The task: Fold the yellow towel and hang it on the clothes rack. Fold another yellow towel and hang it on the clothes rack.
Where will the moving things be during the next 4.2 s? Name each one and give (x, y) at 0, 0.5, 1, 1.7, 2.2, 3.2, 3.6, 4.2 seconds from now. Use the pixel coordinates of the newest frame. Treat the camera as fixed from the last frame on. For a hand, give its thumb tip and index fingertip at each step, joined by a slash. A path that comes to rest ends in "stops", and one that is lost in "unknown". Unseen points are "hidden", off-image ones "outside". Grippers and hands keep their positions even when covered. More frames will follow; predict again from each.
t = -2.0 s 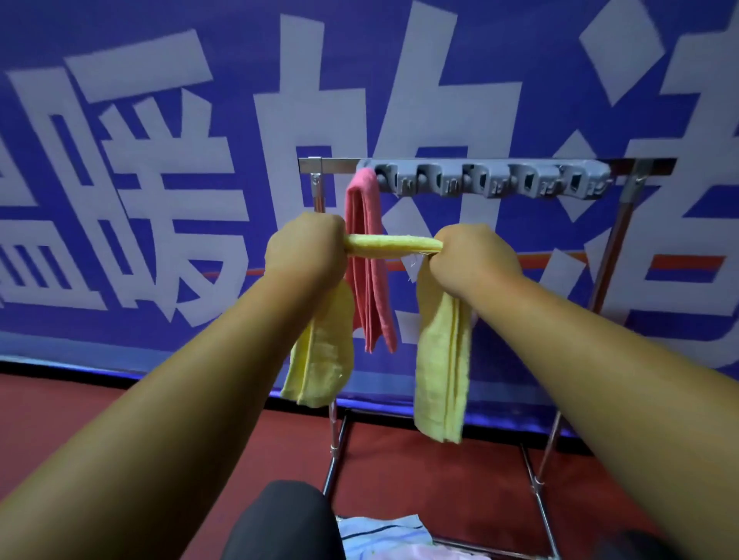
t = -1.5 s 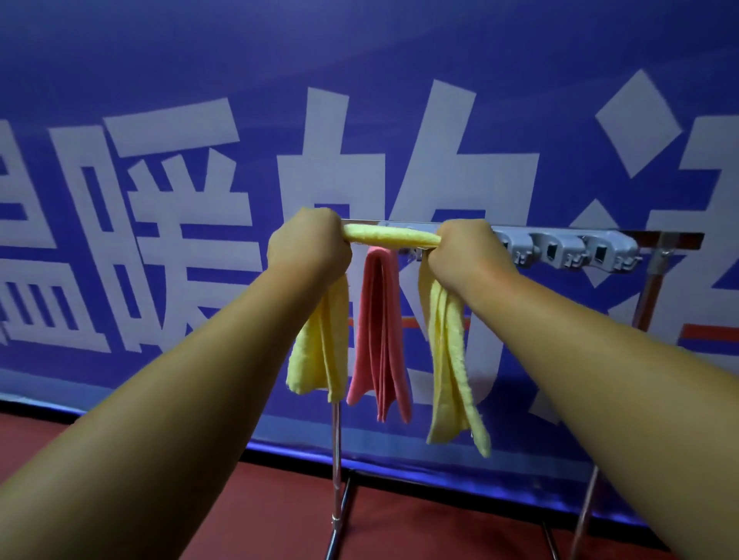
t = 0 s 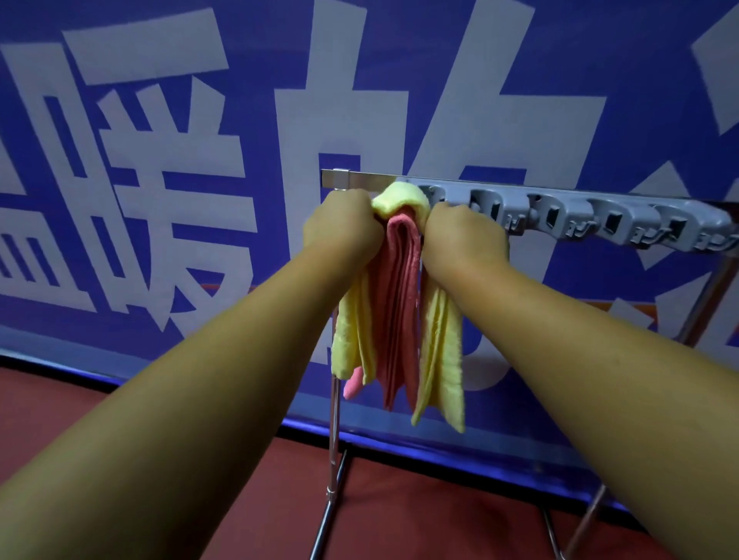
plain yellow towel: (401, 196) (403, 201) (406, 197) (423, 383) stops
left hand: (362, 218)/(366, 221) (377, 306)/(376, 300) (359, 346)/(363, 336) (377, 490)/(373, 507) outside outside outside outside
right hand: (454, 237)/(448, 225) (423, 311)/(433, 315) (420, 373)/(427, 381) (434, 524)/(441, 544) outside outside outside outside

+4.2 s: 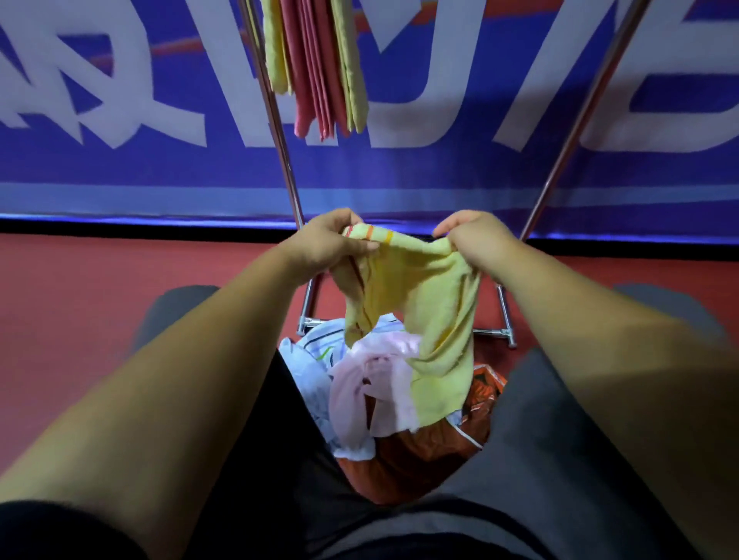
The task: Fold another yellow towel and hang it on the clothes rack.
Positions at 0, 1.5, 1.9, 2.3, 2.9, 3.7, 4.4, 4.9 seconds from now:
yellow towel with red and orange stripes: (427, 306) (414, 316) (422, 313) (405, 329) (411, 356) (414, 356) (417, 352) (434, 303)
left hand: (374, 250)/(362, 238) (349, 286)/(346, 290) (339, 266)/(336, 274) (374, 267)/(356, 276) (376, 292)/(375, 294) (397, 306)/(395, 291) (397, 289)/(389, 266) (381, 246)/(376, 251)
right hand: (456, 244)/(435, 240) (477, 225)/(471, 252) (494, 229)/(485, 248) (426, 268)/(415, 267) (400, 291)/(393, 295) (407, 293)/(397, 296) (406, 287)/(399, 287) (442, 220)/(429, 219)

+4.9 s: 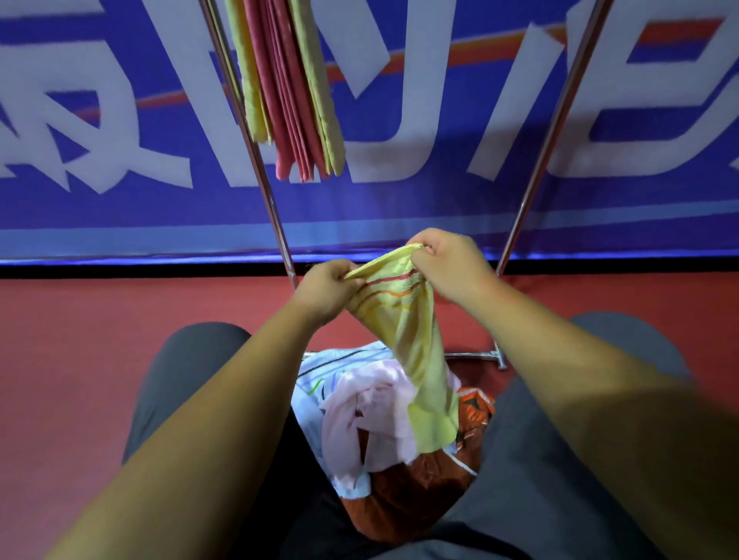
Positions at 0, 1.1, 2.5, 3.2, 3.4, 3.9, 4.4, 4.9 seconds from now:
yellow towel with red and orange stripes: (413, 341) (349, 130) (381, 209) (377, 218) (376, 205) (370, 208) (381, 138) (401, 85)
left hand: (363, 283)/(358, 287) outside (372, 50)/(371, 55) (394, 63)/(399, 73) (382, 7)/(385, 26) outside/(327, 34) (373, 167)/(372, 204) (385, 238)/(379, 234)
right hand: (418, 256)/(406, 256) outside (368, 38)/(371, 35) outside (395, 25)/(358, 95) (363, 138)/(356, 154) (402, 101)/(386, 120) (414, 29)/(420, 53)

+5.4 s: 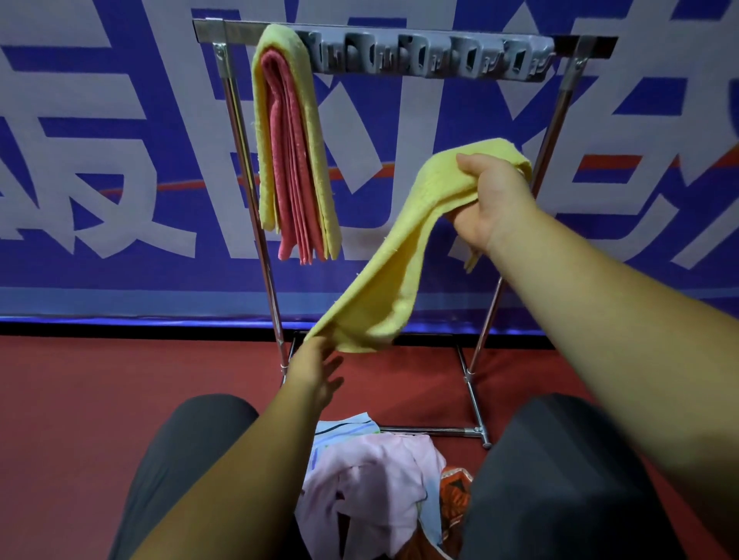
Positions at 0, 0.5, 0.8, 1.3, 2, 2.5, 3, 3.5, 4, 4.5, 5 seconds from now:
yellow towel with red and orange stripes: (425, 202) (433, 224) (425, 242) (417, 241) (394, 210) (414, 217) (397, 212) (382, 137) (375, 105) (361, 61) (345, 36)
left hand: (339, 340)/(341, 334) (313, 297)/(335, 307) (299, 311)/(294, 300) (255, 304)/(280, 297) (401, 293)/(389, 280) (370, 240)/(365, 240) (374, 171)/(383, 159) (338, 111)/(338, 114) (370, 102)/(358, 83) (326, 60)/(316, 37) (304, 11)/outside
right hand: (448, 168)/(460, 169) (456, 194)/(467, 189) (468, 207)/(477, 205) (474, 231)/(484, 220) (403, 203)/(413, 191) (441, 230)/(439, 199) (416, 249)/(422, 300) (418, 157)/(406, 167) (391, 38)/(392, 69) (393, 42)/(392, 55) (376, 41)/(375, 45)

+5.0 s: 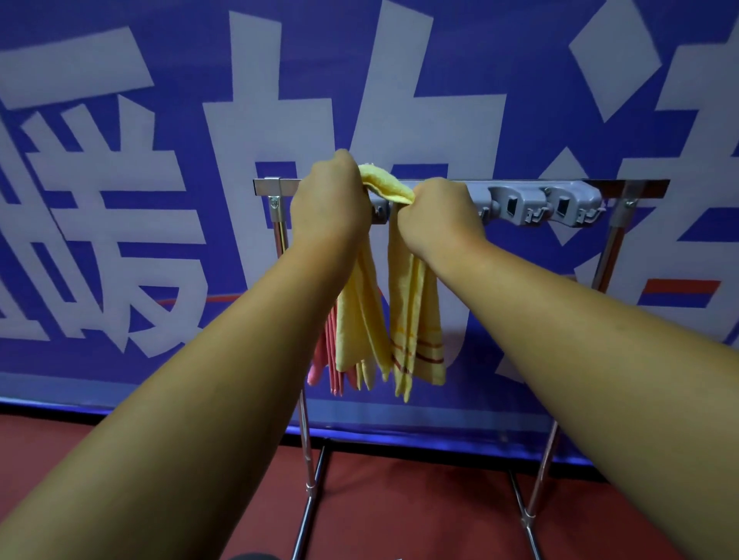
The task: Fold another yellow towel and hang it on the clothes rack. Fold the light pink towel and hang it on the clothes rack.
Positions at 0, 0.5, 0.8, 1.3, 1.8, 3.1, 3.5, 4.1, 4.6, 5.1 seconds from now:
yellow towel with red and orange stripes: (389, 187) (380, 224) (358, 232) (351, 295) (358, 334) stops
left hand: (352, 186)/(343, 170) (356, 225)/(345, 209) (360, 237)/(358, 238) (363, 320)/(362, 328) (374, 392)/(371, 392) outside outside outside (396, 527)/(385, 554) (398, 462)/(389, 492)
right hand: (420, 206)/(419, 208) (426, 245)/(423, 250) (414, 261)/(410, 269) (387, 342)/(395, 352) (408, 424)/(413, 420) unknown

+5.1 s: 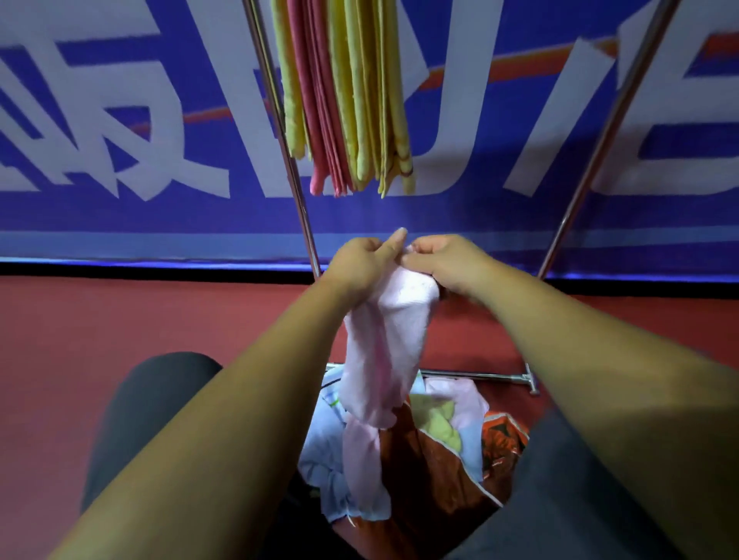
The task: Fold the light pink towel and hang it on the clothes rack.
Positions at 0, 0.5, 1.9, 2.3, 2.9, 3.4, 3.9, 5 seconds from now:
light pink towel: (381, 358) (406, 259) (407, 216) (393, 219) (413, 196) (437, 218) (426, 223) (401, 232)
left hand: (402, 232)/(395, 265) (401, 73)/(375, 117) outside outside (376, 38)/outside (338, 82)/(364, 67) (377, 26)/(345, 52) (358, 23)/(359, 19)
right hand: (402, 259)/(406, 269) outside/(445, 13) outside outside outside outside outside (463, 44)/(460, 41)

